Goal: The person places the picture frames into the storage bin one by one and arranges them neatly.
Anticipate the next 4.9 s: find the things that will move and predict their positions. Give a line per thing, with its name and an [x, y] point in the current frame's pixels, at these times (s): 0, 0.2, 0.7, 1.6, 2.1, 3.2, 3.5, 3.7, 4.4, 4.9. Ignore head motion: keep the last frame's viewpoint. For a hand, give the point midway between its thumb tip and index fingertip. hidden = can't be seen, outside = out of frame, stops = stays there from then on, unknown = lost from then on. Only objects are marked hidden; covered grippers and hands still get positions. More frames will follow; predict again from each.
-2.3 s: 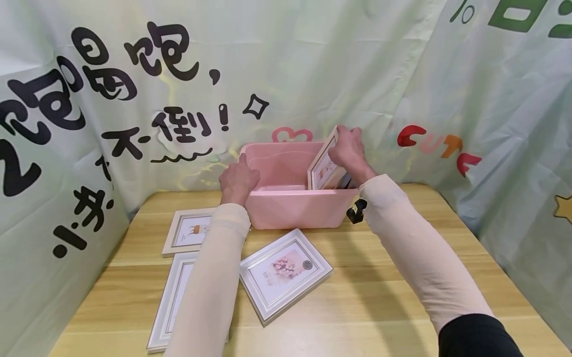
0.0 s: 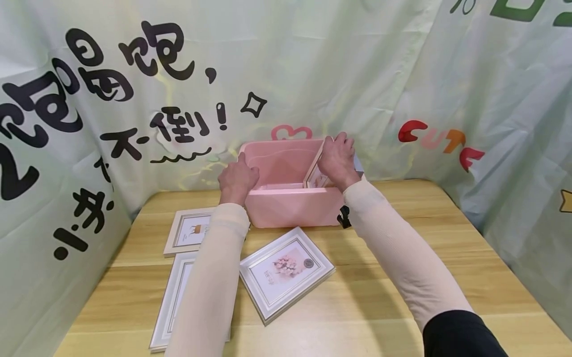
right hand: [332, 151] [332, 154] [324, 156] [307, 159] [295, 178] [285, 225] [287, 233] [287, 241] [294, 254] [303, 252]

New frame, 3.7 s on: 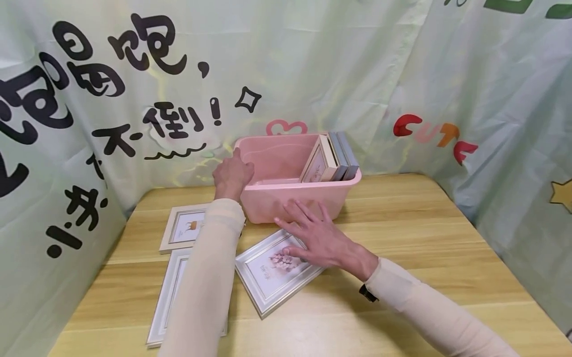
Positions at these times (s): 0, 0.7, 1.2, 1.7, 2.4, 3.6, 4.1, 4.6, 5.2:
white picture frame with pink flower print: [282, 267] [282, 267] [282, 267] [282, 266] [283, 267] [286, 264] [290, 262] [295, 257] [300, 254]
right hand: [283, 236] [290, 248] [299, 247] [303, 249] [305, 243] [295, 245] [300, 243] [302, 237] [305, 233]

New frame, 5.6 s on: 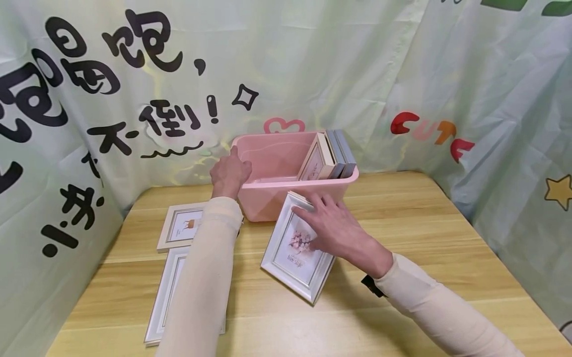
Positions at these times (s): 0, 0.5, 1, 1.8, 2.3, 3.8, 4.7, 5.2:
white picture frame with pink flower print: [300, 248] [303, 244] [305, 244] [304, 246] [307, 249] [330, 190] [334, 154] [333, 139]
right hand: [305, 229] [309, 223] [307, 217] [299, 220] [301, 221] [345, 155] [362, 118] [368, 105]

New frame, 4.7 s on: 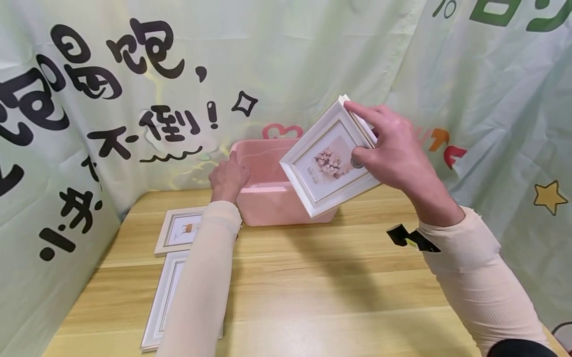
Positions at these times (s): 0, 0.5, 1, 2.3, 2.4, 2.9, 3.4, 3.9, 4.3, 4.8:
white picture frame with pink flower print: [332, 160] [331, 145] [330, 134] [324, 144] [322, 145] [319, 149] [318, 153] [314, 156] [310, 158] [308, 161]
right hand: [358, 125] [364, 112] [367, 106] [347, 116] [345, 116] [341, 119] [337, 122] [332, 125] [326, 127] [322, 130]

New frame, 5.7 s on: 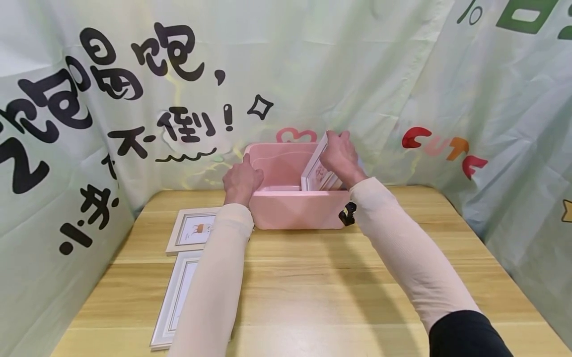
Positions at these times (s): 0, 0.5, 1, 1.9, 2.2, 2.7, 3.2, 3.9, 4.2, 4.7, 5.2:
right hand: [332, 143] [329, 151] [326, 154] [315, 153] [322, 159] [334, 171] [350, 171] [357, 179] stops

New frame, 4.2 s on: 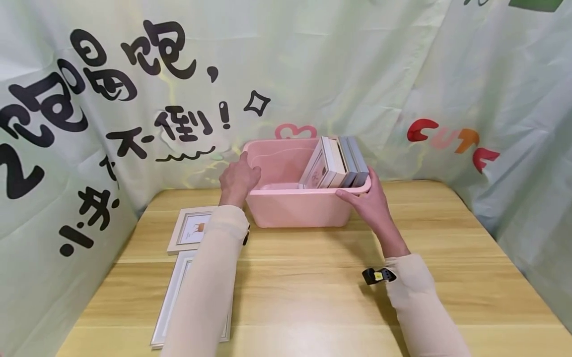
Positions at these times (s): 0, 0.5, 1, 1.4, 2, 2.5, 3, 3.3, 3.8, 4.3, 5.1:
white picture frame with thin gold trim: [183, 296] [183, 296] [183, 296] [183, 296] [183, 296] [183, 296] [183, 296] [183, 296] [212, 317] [211, 323] [204, 322]
left hand: [254, 157] [252, 156] [249, 157] [245, 168] [241, 186] [232, 210] [228, 230] [234, 250] [238, 272] [239, 280] [237, 282]

